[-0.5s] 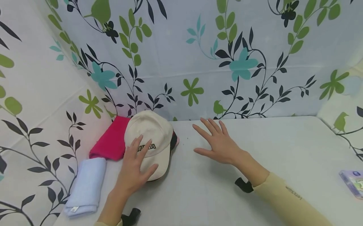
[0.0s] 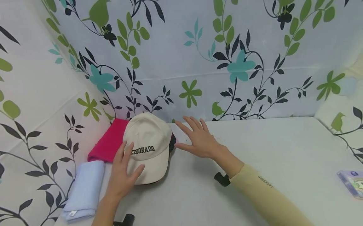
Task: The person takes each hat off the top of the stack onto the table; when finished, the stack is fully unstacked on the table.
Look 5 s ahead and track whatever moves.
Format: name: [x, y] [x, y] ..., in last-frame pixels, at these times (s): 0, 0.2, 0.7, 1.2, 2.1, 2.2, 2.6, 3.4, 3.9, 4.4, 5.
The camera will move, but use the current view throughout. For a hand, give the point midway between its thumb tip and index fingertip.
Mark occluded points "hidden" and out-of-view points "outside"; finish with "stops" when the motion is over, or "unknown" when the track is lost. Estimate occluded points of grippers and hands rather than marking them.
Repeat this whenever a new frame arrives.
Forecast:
cream COLORADO cap: [146, 148] [146, 148] [146, 148] [146, 148] [145, 147] [145, 147] [146, 142] [160, 131] [180, 126] [193, 128] [199, 135]
left hand: [136, 154] [131, 154] [123, 157] [123, 162] [125, 163] [125, 162] [126, 159] [140, 148] [161, 143] [173, 145] [181, 150]
right hand: [174, 132] [169, 130] [159, 125] [155, 126] [153, 125] [152, 124] [154, 119] [170, 108] [191, 103] [203, 107] [209, 115]

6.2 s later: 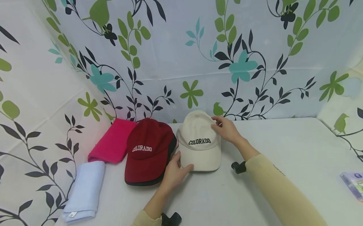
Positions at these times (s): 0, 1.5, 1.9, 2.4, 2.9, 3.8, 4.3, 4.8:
left hand: [183, 158] [163, 153] [154, 156] [138, 157] [128, 158] [126, 159] stops
right hand: [209, 121] [194, 136] [190, 152] [190, 159] [190, 159] [189, 151] [178, 143] [166, 136]

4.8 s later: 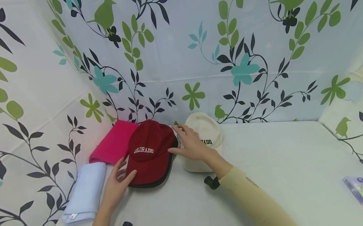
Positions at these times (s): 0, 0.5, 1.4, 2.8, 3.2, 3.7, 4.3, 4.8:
dark red COLORADO cap: [149, 152] [149, 152] [148, 152] [150, 145] [153, 141] [163, 136] [181, 129] [195, 125]
left hand: [127, 163] [128, 165] [127, 166] [130, 160] [133, 158] [143, 153] [162, 145] [177, 141]
right hand: [168, 137] [160, 134] [157, 135] [158, 126] [163, 123] [173, 118] [193, 112] [207, 108]

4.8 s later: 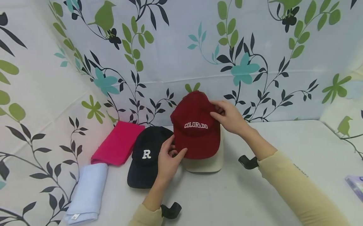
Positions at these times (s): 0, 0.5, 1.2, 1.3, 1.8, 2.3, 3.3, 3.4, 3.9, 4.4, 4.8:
dark red COLORADO cap: [196, 125] [211, 122] [232, 122] [235, 123] [249, 128] [251, 137] [250, 144] stops
left hand: [178, 141] [193, 138] [213, 138] [216, 138] [231, 144] [235, 152] [235, 158] [235, 158] [230, 154] [217, 151] [203, 151]
right hand: [207, 108] [223, 105] [245, 105] [248, 105] [260, 110] [260, 120] [258, 128] [257, 128] [254, 124] [243, 139] [243, 147]

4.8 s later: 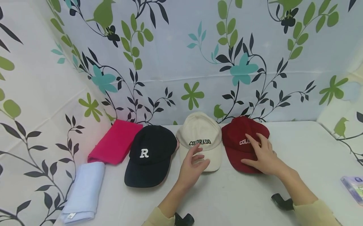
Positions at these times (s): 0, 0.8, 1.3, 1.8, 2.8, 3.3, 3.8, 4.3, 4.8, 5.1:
left hand: [201, 151] [185, 154] [173, 155] [156, 155] [132, 160] [130, 161] [127, 162] [126, 163] [125, 165] [125, 166]
right hand: [241, 147] [240, 148] [240, 147] [239, 147] [226, 139] [208, 135] [189, 133] [174, 133] [162, 134] [157, 136]

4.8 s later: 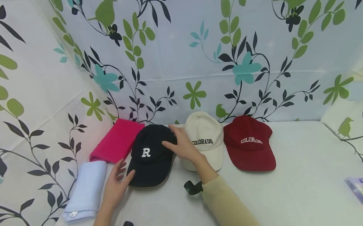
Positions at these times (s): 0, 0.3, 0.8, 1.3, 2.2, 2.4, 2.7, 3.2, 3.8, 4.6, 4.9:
black cap with white R: [152, 155] [152, 155] [151, 155] [150, 155] [149, 154] [150, 153] [151, 151] [150, 148] [153, 139] [174, 129] [184, 127]
left hand: [127, 164] [127, 165] [128, 166] [128, 167] [127, 164] [128, 164] [129, 163] [128, 159] [132, 150] [152, 141] [162, 139]
right hand: [163, 134] [159, 136] [157, 140] [158, 142] [158, 138] [159, 137] [160, 135] [158, 129] [162, 121] [184, 110] [194, 107]

